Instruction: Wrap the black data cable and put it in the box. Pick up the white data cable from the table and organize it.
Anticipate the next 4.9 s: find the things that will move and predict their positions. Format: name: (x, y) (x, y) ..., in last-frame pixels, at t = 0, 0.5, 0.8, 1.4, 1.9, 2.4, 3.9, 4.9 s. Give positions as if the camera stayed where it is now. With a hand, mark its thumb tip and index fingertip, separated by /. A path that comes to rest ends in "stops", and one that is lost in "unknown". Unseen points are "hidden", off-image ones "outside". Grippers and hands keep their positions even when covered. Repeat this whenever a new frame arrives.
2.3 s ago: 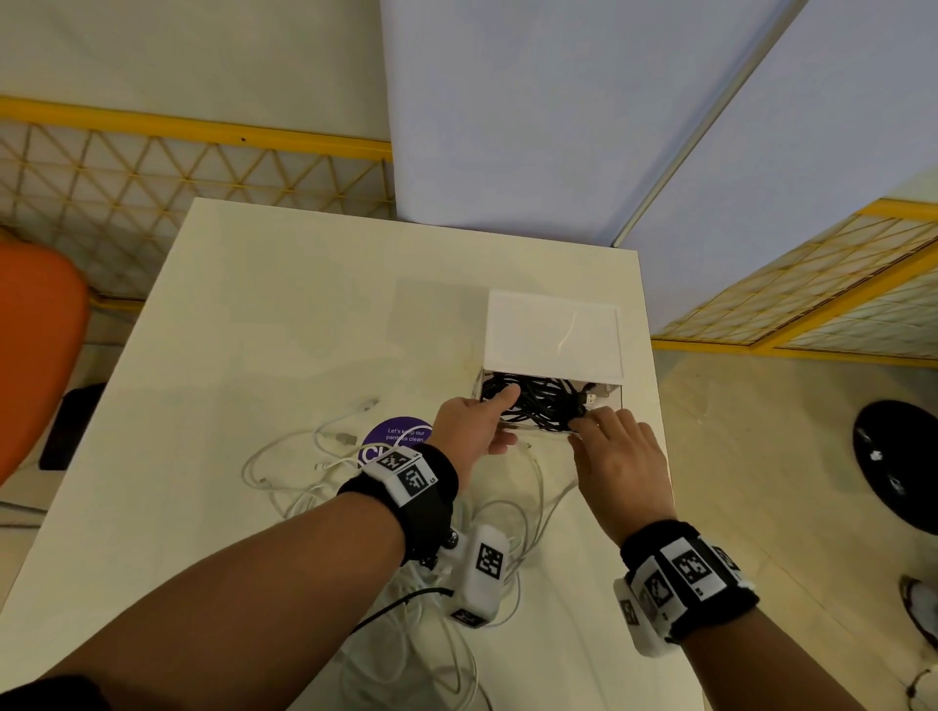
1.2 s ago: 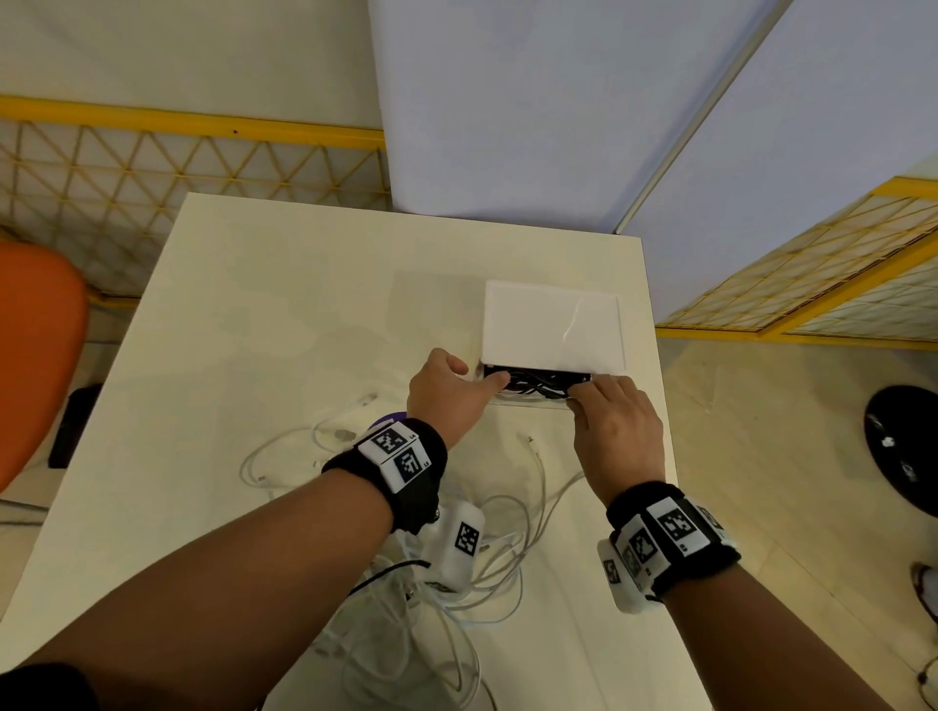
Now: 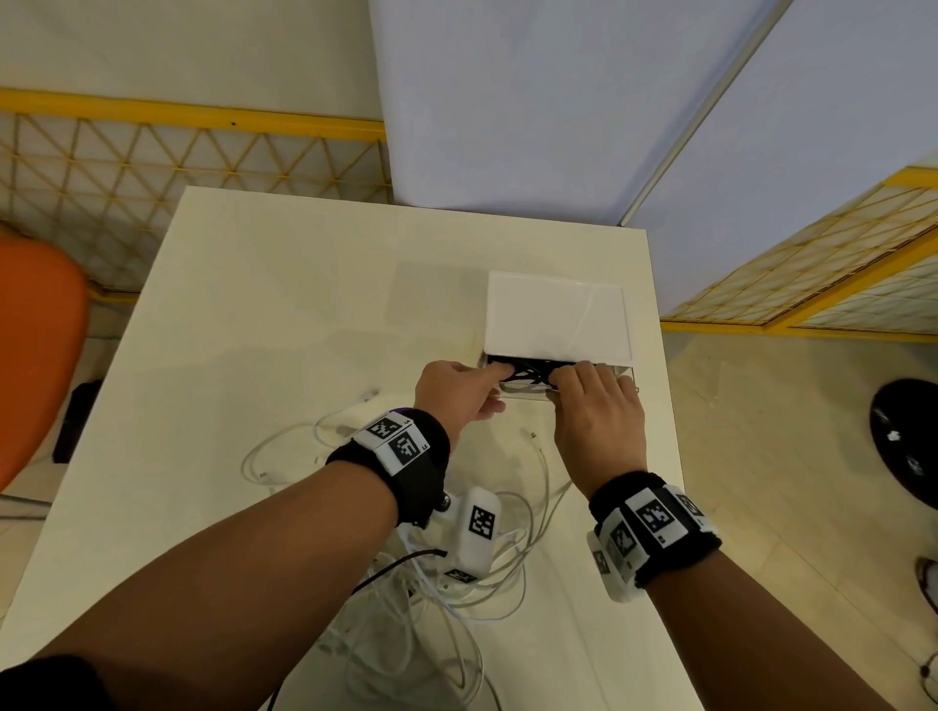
thick white USB cable: hidden hidden hidden hidden hidden hidden (293, 666) (226, 606)
left hand: (511, 370)/(492, 383) (507, 317)/(470, 281) (510, 328)/(499, 277) (512, 329)/(498, 272) (514, 331)/(500, 273) (494, 353)/(466, 283) (175, 679)/(204, 669) (182, 587)/(259, 605)
right hand: (569, 391)/(563, 386) (556, 412)/(555, 390) (565, 404)/(556, 397) (568, 392)/(560, 384) (560, 369)/(563, 346) (511, 421)/(527, 403) outside/(310, 692) (172, 675)/(211, 624)

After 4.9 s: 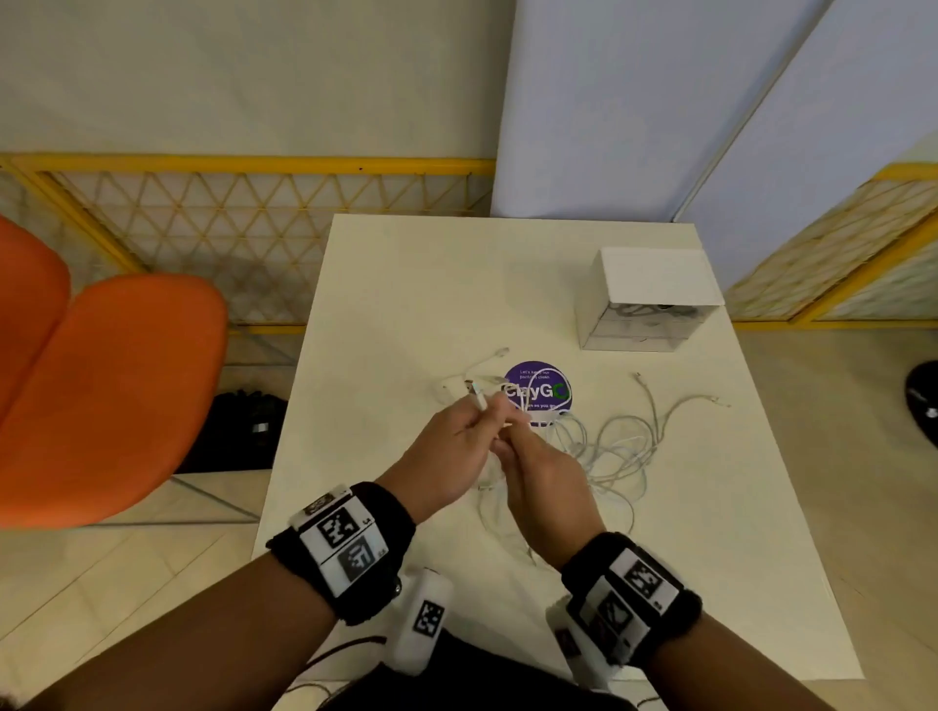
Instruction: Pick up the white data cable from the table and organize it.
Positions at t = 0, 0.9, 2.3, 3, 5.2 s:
thick white USB cable: (501, 425) (540, 415) (528, 319) (535, 245) hidden
left hand: (500, 389)/(528, 418) (579, 388)/(575, 421) (560, 388)/(522, 397) (575, 374)/(537, 379) unknown
right hand: (496, 445)/(492, 439) (541, 431)/(538, 456) (559, 418)/(552, 434) (594, 440)/(601, 456) unknown

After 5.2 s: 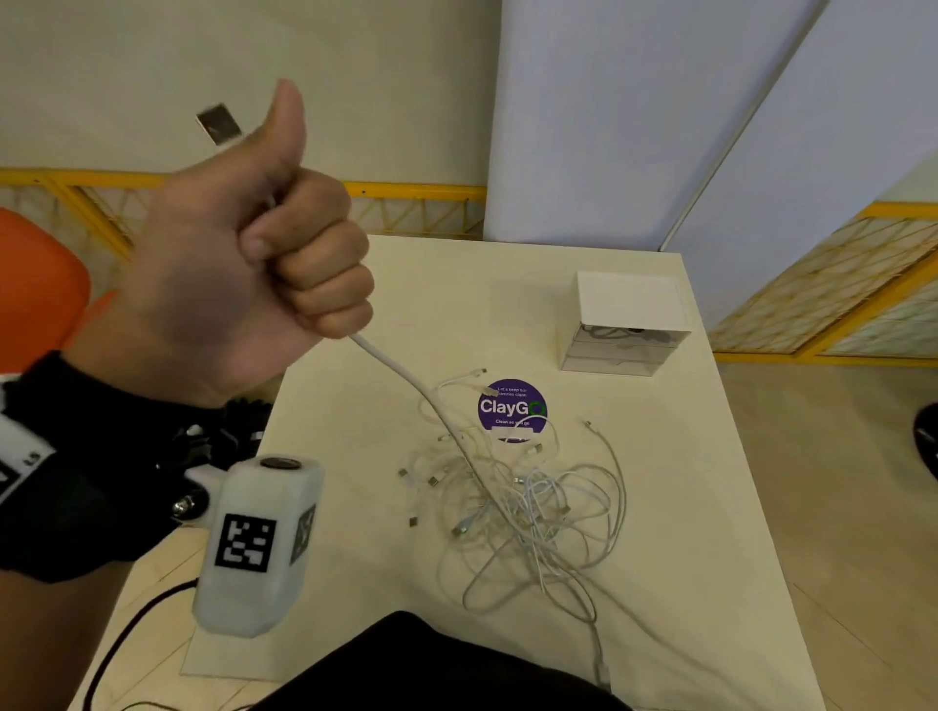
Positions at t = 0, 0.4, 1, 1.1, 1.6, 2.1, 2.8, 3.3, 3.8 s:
thick white USB cable: hidden hidden (401, 550) (393, 551) (398, 536) (399, 539) (441, 503) (505, 524) (492, 506)
light blue USB cable: (513, 506) (513, 506) (513, 506) (513, 506) (513, 506) (505, 468) (480, 411) (544, 441) (547, 408)

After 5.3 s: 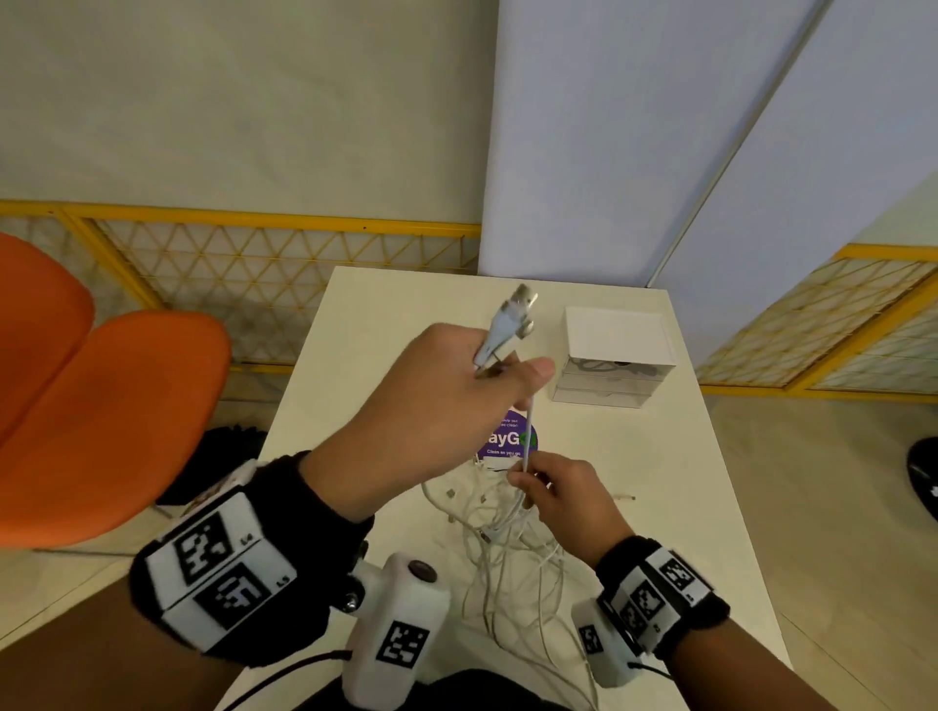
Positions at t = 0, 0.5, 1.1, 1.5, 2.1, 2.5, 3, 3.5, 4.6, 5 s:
thick white USB cable: (469, 531) (460, 518) (454, 523) (454, 524) (497, 526) (481, 522) (490, 534) (491, 550) hidden hidden
light blue USB cable: (528, 440) (509, 385) (491, 426) (547, 456) (495, 481) (467, 495) (470, 527) (475, 542) hidden hidden
left hand: (543, 358)/(524, 404) (515, 185)/(486, 296) (515, 403)/(505, 423) (468, 358)/(477, 375) (543, 315)/(473, 402) (534, 440)/(484, 429) (567, 442)/(502, 456) (549, 424)/(533, 448) unknown
right hand: (514, 473)/(513, 484) (518, 507)/(519, 521) (510, 416)/(513, 447) (765, 479)/(742, 487) (627, 458)/(615, 470) (545, 354)/(538, 366) (548, 369)/(544, 375) (524, 384)/(501, 335) unknown

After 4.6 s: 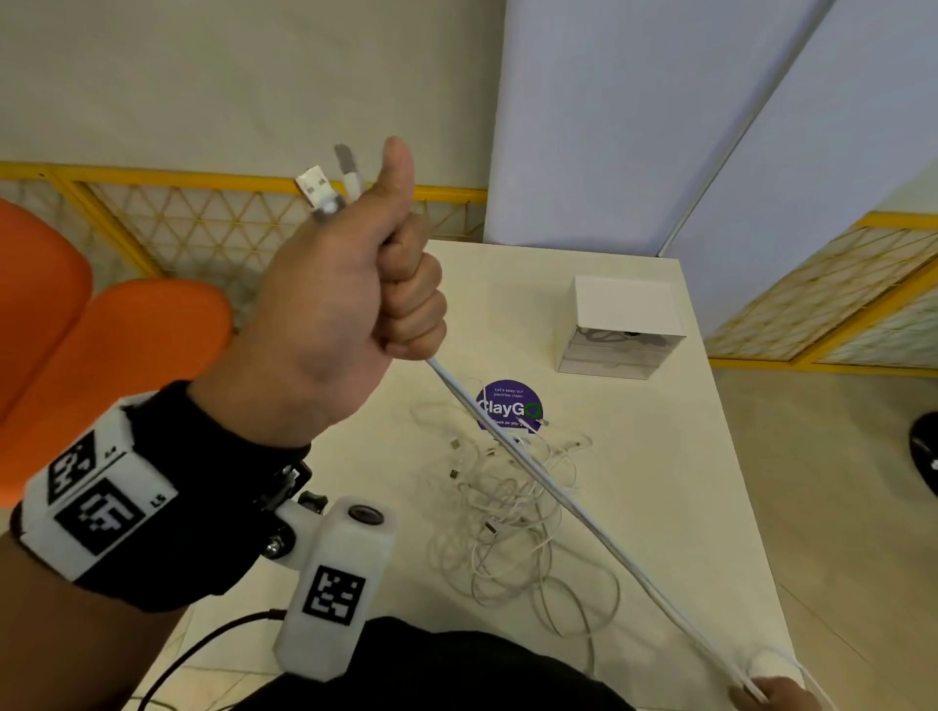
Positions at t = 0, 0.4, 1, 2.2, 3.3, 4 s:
thick white USB cable: hidden hidden hidden (454, 480) (508, 478) (455, 479)
light blue USB cable: hidden hidden hidden (441, 469) (503, 456) (432, 495)
thin white USB cable: hidden hidden hidden (520, 434) (505, 381) (502, 406)

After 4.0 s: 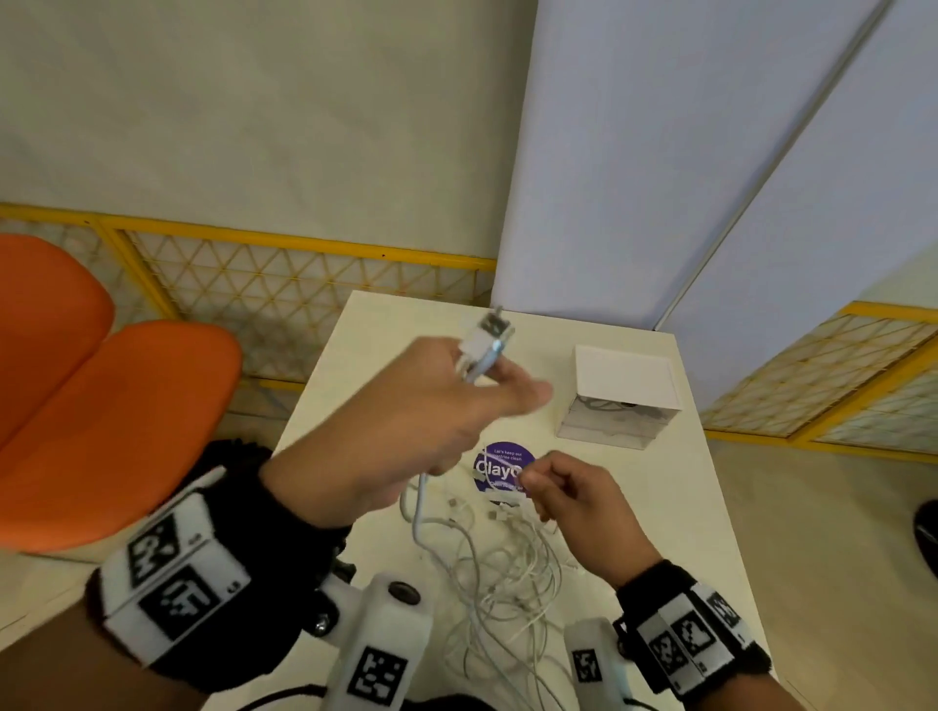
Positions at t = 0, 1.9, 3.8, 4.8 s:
thick white USB cable: (462, 542) (509, 539) hidden (451, 543)
light blue USB cable: (440, 557) (506, 525) hidden (445, 535)
thin white USB cable: (506, 472) (522, 553) hidden (464, 549)
left hand: (550, 390)/(522, 404) (552, 302)/(480, 415) unknown
right hand: (525, 477)/(528, 498) (741, 655)/(751, 651) unknown

